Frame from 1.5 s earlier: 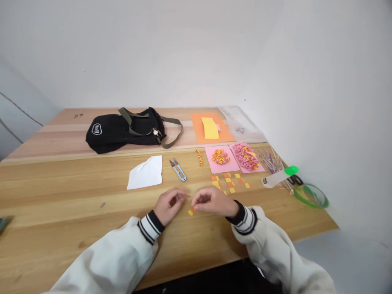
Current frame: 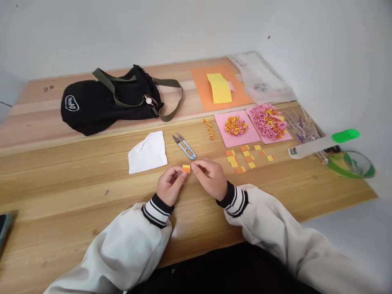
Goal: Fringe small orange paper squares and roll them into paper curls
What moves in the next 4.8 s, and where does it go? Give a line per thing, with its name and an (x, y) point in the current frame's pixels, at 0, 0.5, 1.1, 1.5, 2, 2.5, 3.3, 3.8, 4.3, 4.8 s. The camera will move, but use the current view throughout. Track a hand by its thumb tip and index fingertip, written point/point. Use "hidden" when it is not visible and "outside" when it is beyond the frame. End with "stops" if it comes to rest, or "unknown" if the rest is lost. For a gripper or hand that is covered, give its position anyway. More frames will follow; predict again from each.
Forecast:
small orange and yellow paper square: (187, 169) (187, 173) (195, 177) (190, 179) (189, 175) (186, 176) (190, 180) (190, 181) (190, 181) (187, 178)
light blue thread snips: (184, 147) (197, 158) (201, 160) (200, 167) (205, 172) (204, 176) stops
left hand: (189, 173)/(185, 175) (189, 175)/(183, 178) (195, 180)/(189, 183) (189, 176)/(186, 181) (187, 174)/(185, 181) (183, 174)/(182, 180) (188, 178)/(185, 185) (189, 178)/(186, 185) (189, 178)/(187, 185) (184, 176)/(182, 182)
right hand: (192, 165)/(189, 167) (198, 166)/(198, 162) (196, 164)/(197, 170) (191, 177)/(194, 180) (202, 165)/(200, 181) (202, 171)/(205, 187) (199, 176)/(207, 189) stops

